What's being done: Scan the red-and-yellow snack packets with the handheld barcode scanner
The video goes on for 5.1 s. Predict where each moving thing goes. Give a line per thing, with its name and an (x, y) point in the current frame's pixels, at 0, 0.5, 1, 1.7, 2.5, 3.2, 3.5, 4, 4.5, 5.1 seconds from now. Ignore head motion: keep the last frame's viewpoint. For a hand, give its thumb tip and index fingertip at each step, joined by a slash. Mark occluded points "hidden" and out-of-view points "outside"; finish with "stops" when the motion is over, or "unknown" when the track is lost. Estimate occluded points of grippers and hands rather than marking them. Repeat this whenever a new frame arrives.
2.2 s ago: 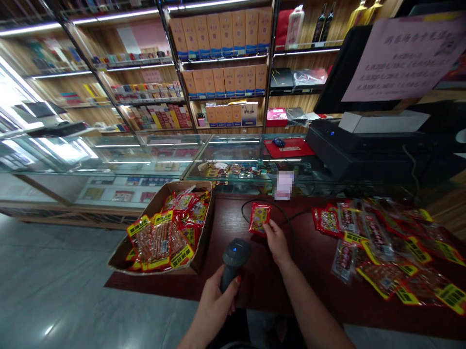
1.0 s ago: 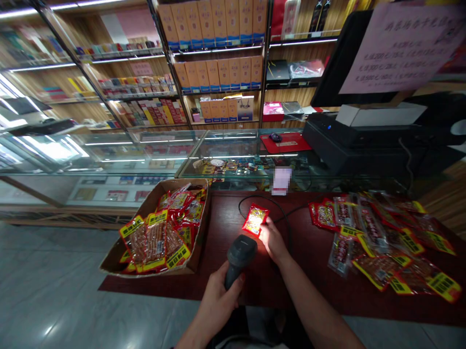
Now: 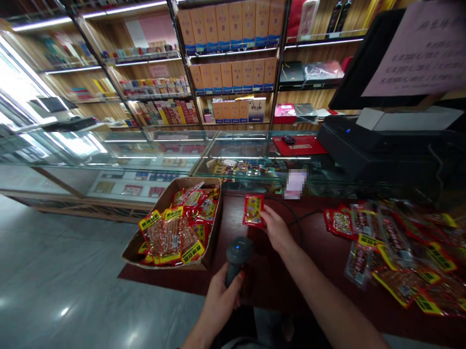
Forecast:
dark gray handheld barcode scanner: (237, 257) (235, 258) (254, 256) (246, 257) (259, 266) (259, 261) (261, 265) (260, 259) (258, 259) (237, 258)
small red snack packet: (341, 223) (341, 223) (324, 237) (277, 223) (274, 227) (273, 229) (273, 228) (272, 229) (272, 228) (199, 196)
left hand: (246, 270)/(244, 274) (244, 270)/(241, 274) (263, 272)/(259, 274) (256, 273)/(252, 274) (260, 287)/(262, 286) (261, 280)/(261, 282) (262, 286)/(264, 284) (261, 276)/(262, 279) (260, 276)/(260, 277) (244, 272)/(242, 272)
right hand: (256, 207)/(255, 205) (255, 207)/(252, 200) (324, 246)/(322, 240) (281, 224)/(280, 222) (278, 226)/(277, 224) (278, 227)/(277, 225) (277, 228)/(276, 226) (280, 226)/(275, 225) (282, 226)/(276, 226) (221, 190)/(222, 186)

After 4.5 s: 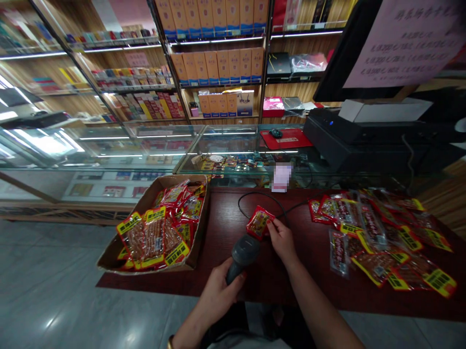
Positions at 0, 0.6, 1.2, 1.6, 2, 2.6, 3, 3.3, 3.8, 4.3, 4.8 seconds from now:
dark gray handheld barcode scanner: (244, 256) (223, 257) (240, 255) (240, 256) (237, 260) (241, 260) (244, 258) (245, 257) (240, 256) (216, 258) (233, 248)
small red snack packet: (259, 223) (183, 195) (183, 195) (183, 195) (183, 195) (183, 195) (183, 195) (183, 195) (183, 195) hidden hidden
small red snack packet: (317, 211) (317, 211) (306, 226) (303, 227) (266, 218) (259, 218) (258, 219) (258, 219) (262, 218) (183, 195) (183, 195)
left hand: (246, 273)/(246, 274) (230, 271)/(229, 270) (248, 271)/(245, 272) (248, 274)/(246, 274) (244, 276)/(242, 274) (245, 279)/(246, 281) (249, 277)/(248, 281) (248, 275)/(248, 279) (244, 274)/(243, 274) (224, 271)/(224, 273) (242, 264)/(239, 266)
right hand: (268, 221)/(263, 222) (204, 188)/(206, 184) (301, 238)/(301, 233) (303, 233)/(307, 222) (270, 223)/(266, 217) (264, 223)/(263, 216) (264, 223)/(262, 217) (264, 223)/(262, 217) (266, 222)/(266, 216) (182, 185)/(181, 183) (328, 248)/(331, 240)

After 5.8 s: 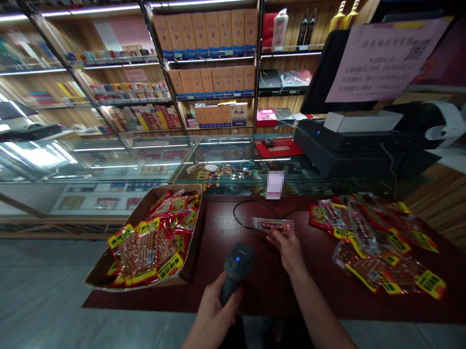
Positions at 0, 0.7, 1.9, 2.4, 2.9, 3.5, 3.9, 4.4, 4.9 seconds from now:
dark gray handheld barcode scanner: (237, 268) (235, 260) (240, 248) (230, 261) (224, 262) (210, 266) (226, 259) (236, 257) (233, 258)
clear-wrapped meat stick packet: (273, 226) (268, 229) (268, 229) (267, 229) (266, 228) (157, 207) stops
clear-wrapped meat stick packet: (362, 227) (362, 227) (362, 227) (362, 227) (362, 227) (362, 227) (359, 220) (329, 242) (331, 244)
clear-wrapped meat stick packet: (332, 214) (332, 214) (332, 214) (332, 214) (332, 214) (332, 214) (327, 213) (302, 239) (303, 251)
long yellow-ended snack packet: (345, 238) (345, 238) (345, 238) (345, 238) (345, 238) (345, 238) (351, 241) (318, 245) (307, 250)
small red snack packet: (318, 215) (318, 215) (318, 215) (318, 215) (318, 215) (318, 215) (315, 213) (306, 219) (306, 219)
left hand: (245, 288)/(242, 287) (244, 278)/(241, 284) (246, 262)/(244, 265) (239, 280)/(237, 285) (232, 272)/(233, 275) (216, 279)/(219, 280) (234, 272)/(234, 274) (244, 272)/(242, 272) (241, 274)/(240, 274)
right hand: (273, 229)/(275, 226) (268, 230)/(267, 228) (267, 231)/(266, 229) (266, 230)/(266, 228) (263, 229)/(266, 226) (187, 210)/(193, 196) (315, 214)/(326, 206) (300, 245)/(300, 234) (327, 247)/(328, 240)

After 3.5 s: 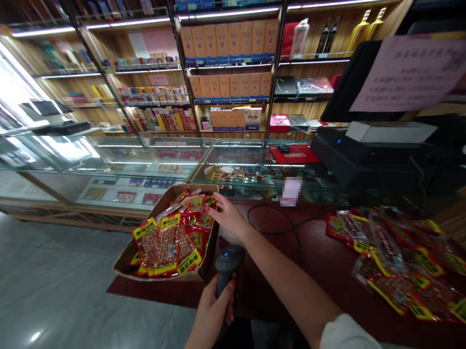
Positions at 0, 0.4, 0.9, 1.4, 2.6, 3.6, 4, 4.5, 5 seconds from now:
dark gray handheld barcode scanner: (228, 265) (243, 260) (254, 258) (250, 259) (250, 260) (236, 261) (249, 265) stops
clear-wrapped meat stick packet: (386, 243) (385, 234) (350, 254) (352, 256) (287, 234) (205, 237) stops
clear-wrapped meat stick packet: (352, 227) (348, 224) (321, 248) (323, 260) (323, 260) (315, 255) (309, 248) (284, 234) (286, 234)
long yellow-ended snack packet: (368, 253) (378, 255) (344, 255) (339, 258) stops
small red snack packet: (336, 225) (335, 223) (326, 229) stops
left hand: (236, 277)/(236, 279) (253, 273)/(250, 275) (263, 274)/(258, 274) (260, 276)/(256, 276) (260, 276)/(258, 280) (246, 272)/(244, 275) (260, 281)/(255, 284) (255, 282)/(250, 293) (258, 283)/(254, 289)
right hand: (209, 208)/(213, 195) (334, 223)/(346, 216) (317, 254)/(316, 243) (348, 259)/(348, 252) (287, 236)/(289, 237) (315, 248)/(314, 239) (310, 245)/(309, 244) (286, 239)/(287, 241) (287, 238)/(289, 238)

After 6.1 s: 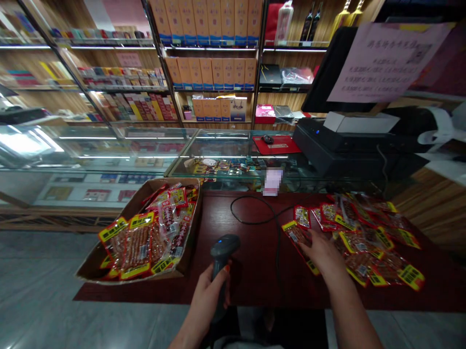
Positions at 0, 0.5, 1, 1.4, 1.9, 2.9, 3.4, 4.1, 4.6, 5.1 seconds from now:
dark gray handheld barcode scanner: (224, 253) (230, 271) (232, 272) (222, 262) (191, 265) (229, 254) (222, 255) (233, 259) (241, 265) (236, 268)
long yellow-ended snack packet: (301, 245) (276, 243) (267, 241) (250, 235) (210, 227) (149, 215) stops
small red snack packet: (302, 217) (302, 217) (302, 217) (302, 217) (302, 217) (292, 235) (276, 222) (261, 224) (258, 226) (256, 228)
left hand: (231, 263)/(231, 264) (233, 293)/(234, 293) (233, 298)/(234, 300) (228, 282)/(226, 283) (197, 280)/(201, 276) (240, 269)/(237, 269) (232, 270)/(230, 271) (239, 278)/(239, 278) (236, 289)/(244, 284) (233, 293)/(238, 290)
right hand: (303, 241)/(304, 234) (273, 233)/(268, 225) (268, 227)/(258, 223) (252, 222)/(247, 218) unknown

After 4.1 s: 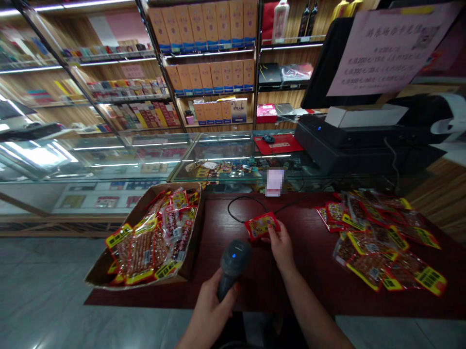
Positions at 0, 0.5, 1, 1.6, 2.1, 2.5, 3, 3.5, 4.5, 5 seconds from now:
dark gray handheld barcode scanner: (234, 264) (242, 269) (237, 273) (240, 272) (242, 267) (242, 260) (234, 272) (232, 273) (240, 268) (207, 267)
small red snack packet: (261, 227) (259, 229) (258, 231) (258, 232) (256, 231) (255, 233) (257, 232) (258, 231) (258, 233) (219, 211)
left hand: (240, 284)/(240, 283) (237, 295)/(246, 290) (234, 299)/(239, 296) (235, 296)/(241, 294) (233, 292)/(240, 290) (239, 280)/(241, 280) (228, 296)/(234, 294) (224, 302)/(231, 301) (236, 293)/(242, 289) (215, 281)/(217, 281)
right hand: (270, 224)/(270, 220) (265, 227)/(264, 221) (265, 227)/(265, 221) (264, 227)/(264, 222) (263, 228)/(262, 222) (262, 229)/(262, 221) (263, 228)/(262, 222) (265, 229)/(264, 222) (264, 230)/(265, 221) (222, 201)/(222, 199)

